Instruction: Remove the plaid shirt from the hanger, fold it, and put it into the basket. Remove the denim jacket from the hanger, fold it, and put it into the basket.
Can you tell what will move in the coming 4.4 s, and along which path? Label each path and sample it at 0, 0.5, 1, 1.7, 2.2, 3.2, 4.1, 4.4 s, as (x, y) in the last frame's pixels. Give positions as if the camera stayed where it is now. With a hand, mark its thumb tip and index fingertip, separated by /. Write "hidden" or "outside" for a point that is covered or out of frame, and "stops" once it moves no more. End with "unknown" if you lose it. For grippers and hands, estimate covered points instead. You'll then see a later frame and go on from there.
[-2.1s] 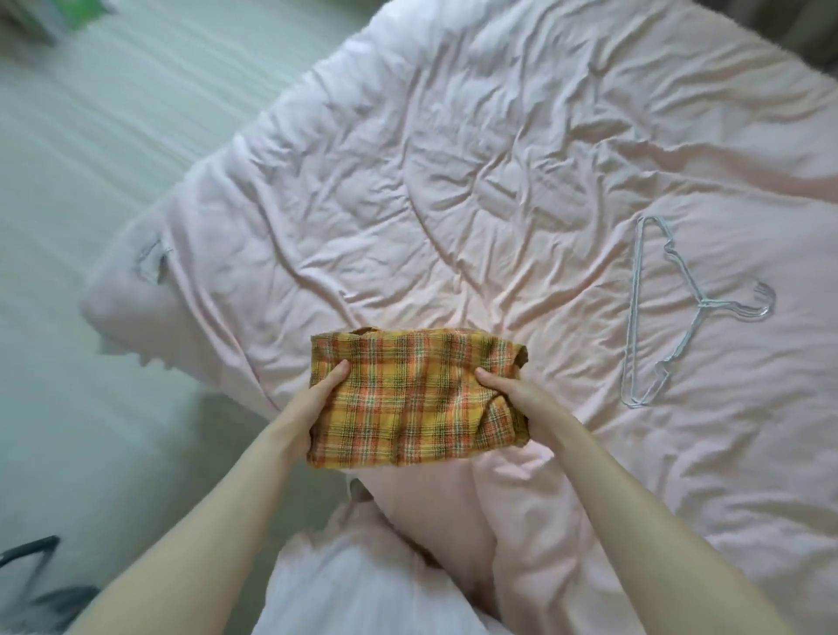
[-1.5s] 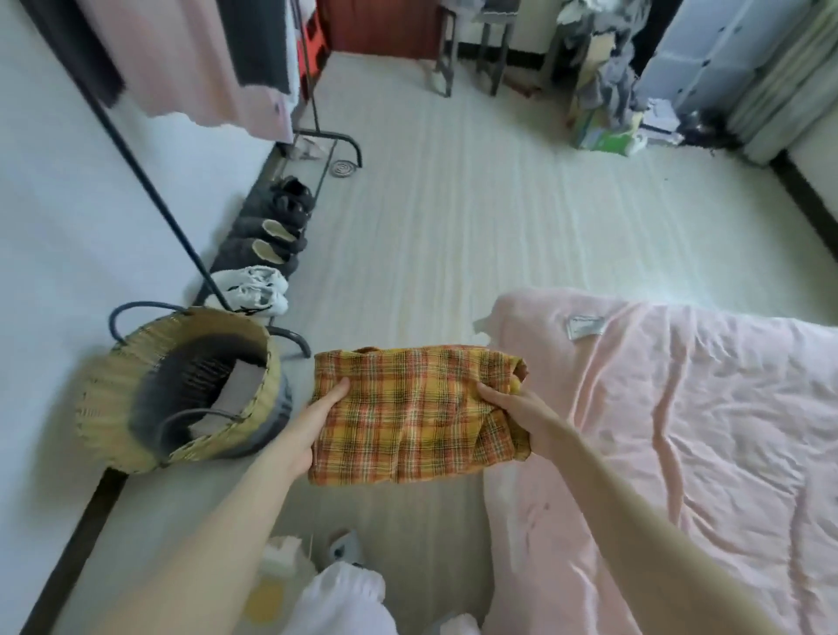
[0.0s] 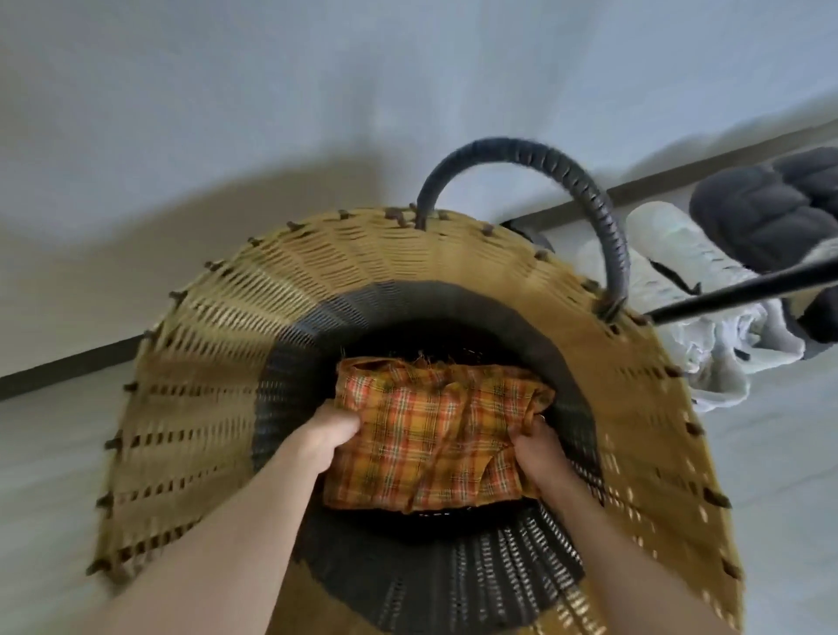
yellow plaid shirt: (435, 435) (431, 423) (461, 451) (461, 451) hidden hidden hidden hidden
left hand: (366, 402)/(359, 408) (377, 411)/(348, 415) (493, 499)/(494, 444) unknown
right hand: (515, 421)/(508, 412) (502, 418)/(512, 421) (656, 522)/(661, 594) unknown

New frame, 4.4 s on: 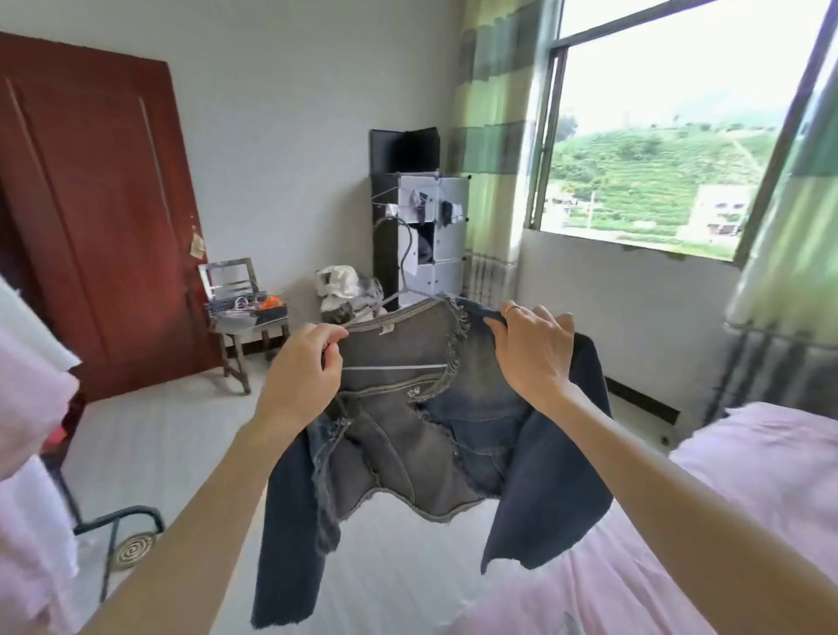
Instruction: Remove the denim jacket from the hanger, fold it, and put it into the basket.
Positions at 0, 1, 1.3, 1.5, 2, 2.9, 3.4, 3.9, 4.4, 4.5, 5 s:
frayed blue denim jacket: (426, 419) outside outside outside outside outside outside outside outside outside outside
light blue wire hanger: (399, 327) outside outside outside outside outside outside outside outside stops
left hand: (328, 344)/(345, 332) outside/(826, 393) outside outside outside outside outside outside outside outside outside
right hand: (489, 312)/(499, 313) outside outside outside outside outside outside outside outside outside outside

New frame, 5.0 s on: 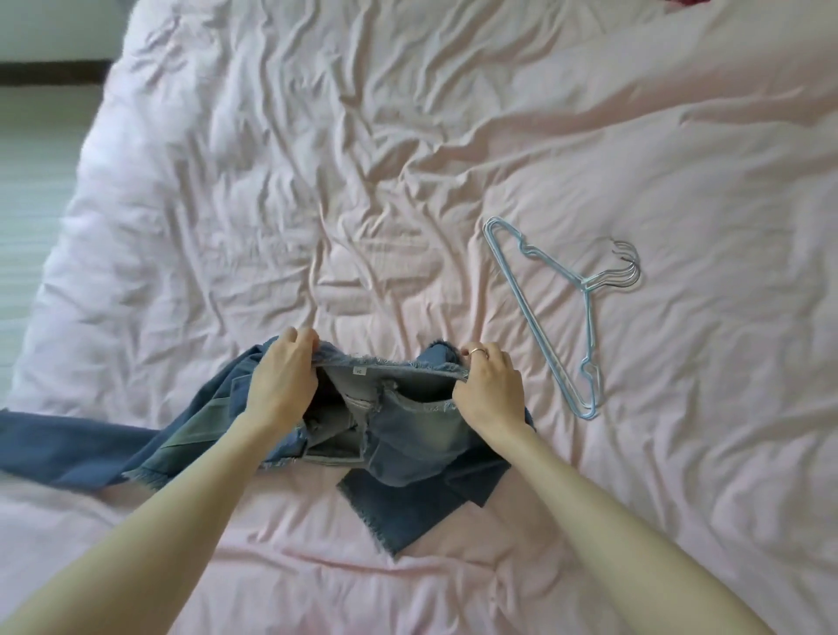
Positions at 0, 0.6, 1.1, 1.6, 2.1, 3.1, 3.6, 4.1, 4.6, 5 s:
frayed blue denim jacket: (367, 419) (164, 465) outside (99, 612) (91, 506) (183, 544) (277, 327) (321, 340) stops
left hand: (298, 360)/(311, 346) outside/(26, 258) outside (18, 365)/(23, 317) outside (56, 341)/(59, 367) (190, 211)/(190, 197) (310, 378)/(284, 357) (320, 352)/(331, 348) (225, 406)/(211, 390)
right hand: (471, 376)/(464, 344) (421, 241)/(415, 254) (381, 184)/(377, 208) (324, 217)/(338, 241) (336, 319)/(344, 274) (354, 324)/(387, 352) (385, 192)/(394, 201) (350, 349)/(375, 328) (331, 331)/(328, 329) (401, 368)/(406, 360)

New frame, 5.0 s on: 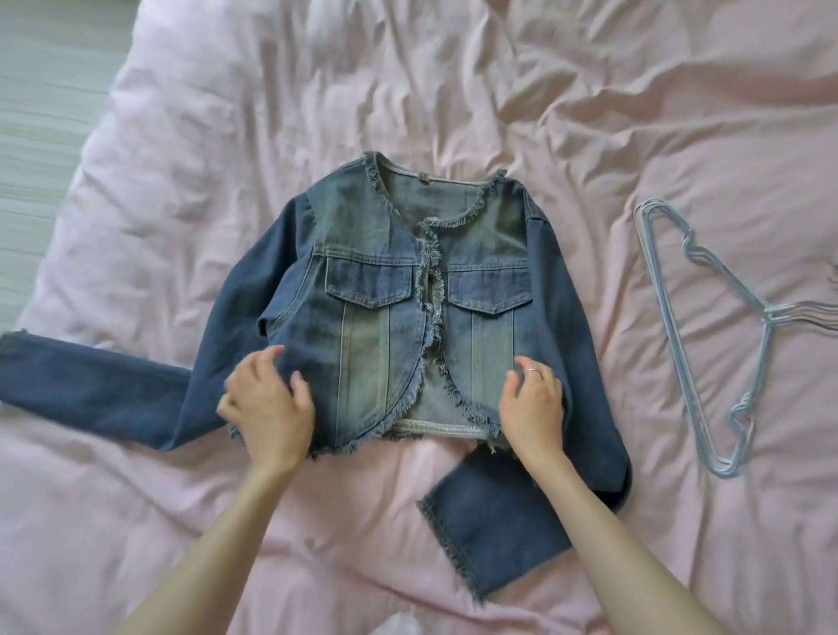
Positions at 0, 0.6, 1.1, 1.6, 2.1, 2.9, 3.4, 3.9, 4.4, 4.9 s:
frayed blue denim jacket: (416, 308) (414, 314) (416, 318) (419, 354) (421, 357) (408, 351) (400, 340) (412, 334) (415, 339) (410, 349)
left hand: (294, 377)/(278, 353) (238, 385)/(253, 403) (255, 398)/(259, 414) (230, 442)/(247, 458) (278, 453)/(261, 432) (233, 450)/(249, 459) (262, 395)/(264, 424) (267, 412)/(274, 417) (254, 436)/(265, 441) (219, 424)/(232, 436)
right hand: (517, 372)/(518, 359) (504, 399)/(503, 409) (533, 389)/(534, 400) (584, 421)/(612, 445) (571, 445)/(616, 412) (456, 395)/(469, 380) (411, 288)/(410, 292) (423, 296)/(432, 316) (446, 344)/(449, 349) (394, 359)/(410, 336)

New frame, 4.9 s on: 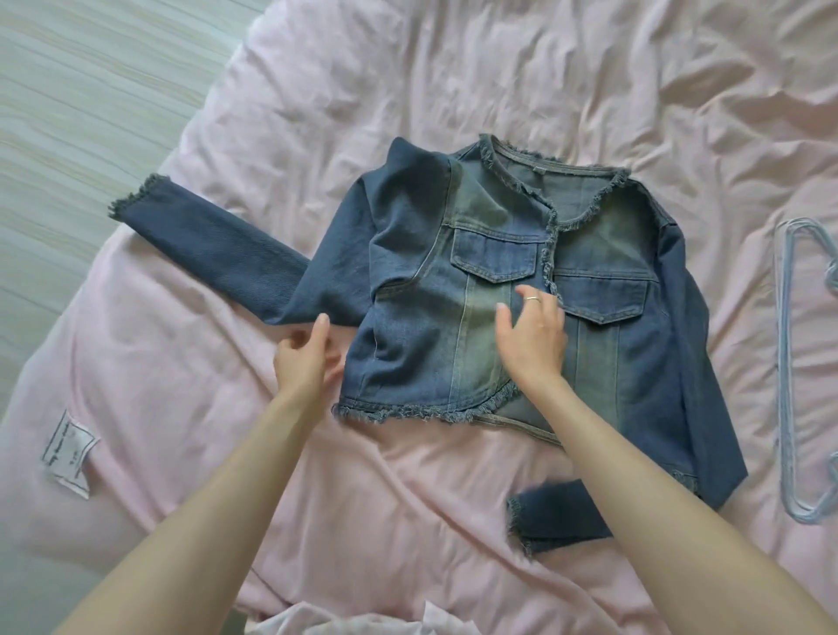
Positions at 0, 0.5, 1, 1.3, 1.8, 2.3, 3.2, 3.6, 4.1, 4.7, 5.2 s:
frayed blue denim jacket: (526, 295) (517, 291) (500, 289) (494, 289) (507, 290) (509, 293) (503, 283) (497, 271) (482, 264) stops
left hand: (325, 314)/(328, 331) (192, 186)/(197, 184) (280, 242)/(281, 246) (319, 263)/(327, 277) (343, 294)/(328, 306) (318, 280)/(329, 276) (364, 133)/(352, 145) (311, 157)/(279, 164) (195, 223)/(165, 221) (253, 255)/(234, 278) (209, 182)/(210, 170)
right hand: (505, 301)/(522, 286) (405, 325)/(441, 283) (461, 341)/(490, 334) (487, 369)/(483, 387) (471, 367)/(471, 372) (449, 320)/(470, 292) (479, 132)/(482, 152) (391, 173)/(412, 154) (309, 244)/(336, 222) (377, 269)/(390, 275) (374, 249)/(376, 263)

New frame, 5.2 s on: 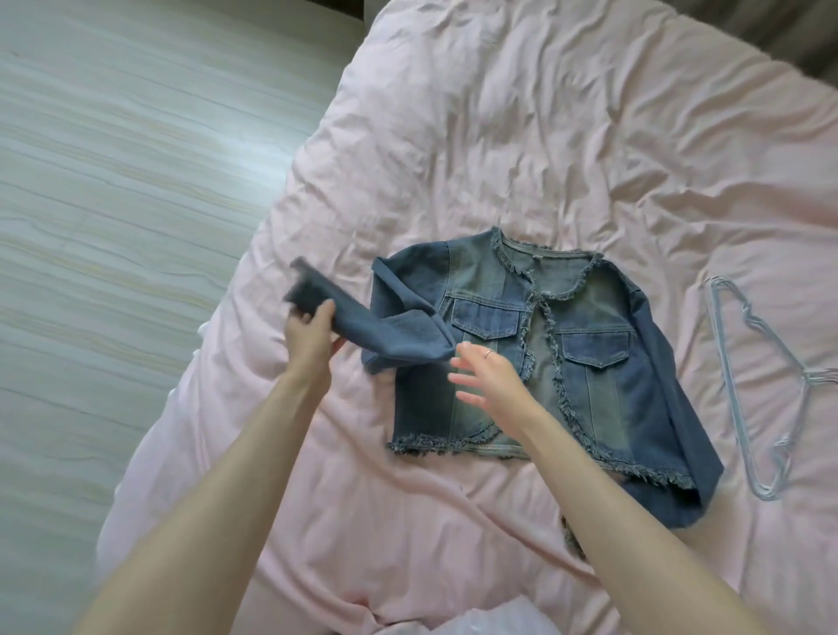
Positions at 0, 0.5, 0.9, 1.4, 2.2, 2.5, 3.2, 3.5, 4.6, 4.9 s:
frayed blue denim jacket: (530, 347) (567, 385) (590, 412) (591, 406) (625, 397) (605, 381) (560, 351) (554, 343) (538, 345) (539, 345)
left hand: (335, 306)/(326, 295) (563, 436)/(550, 413) (560, 467)/(581, 444) (586, 429)/(571, 421) (673, 461)/(674, 436) (586, 455)/(582, 432) (497, 401)/(492, 385) (482, 382)/(486, 374) (521, 377)/(518, 356) (540, 405)/(535, 387)
right hand: (462, 343)/(453, 349) (583, 364)/(557, 394) (587, 426)/(592, 451) (693, 362)/(667, 364) (775, 406)/(760, 399) (760, 416)/(746, 417) (636, 343)/(621, 354) (590, 334)/(572, 343) (648, 434)/(658, 407) (693, 468)/(706, 460)

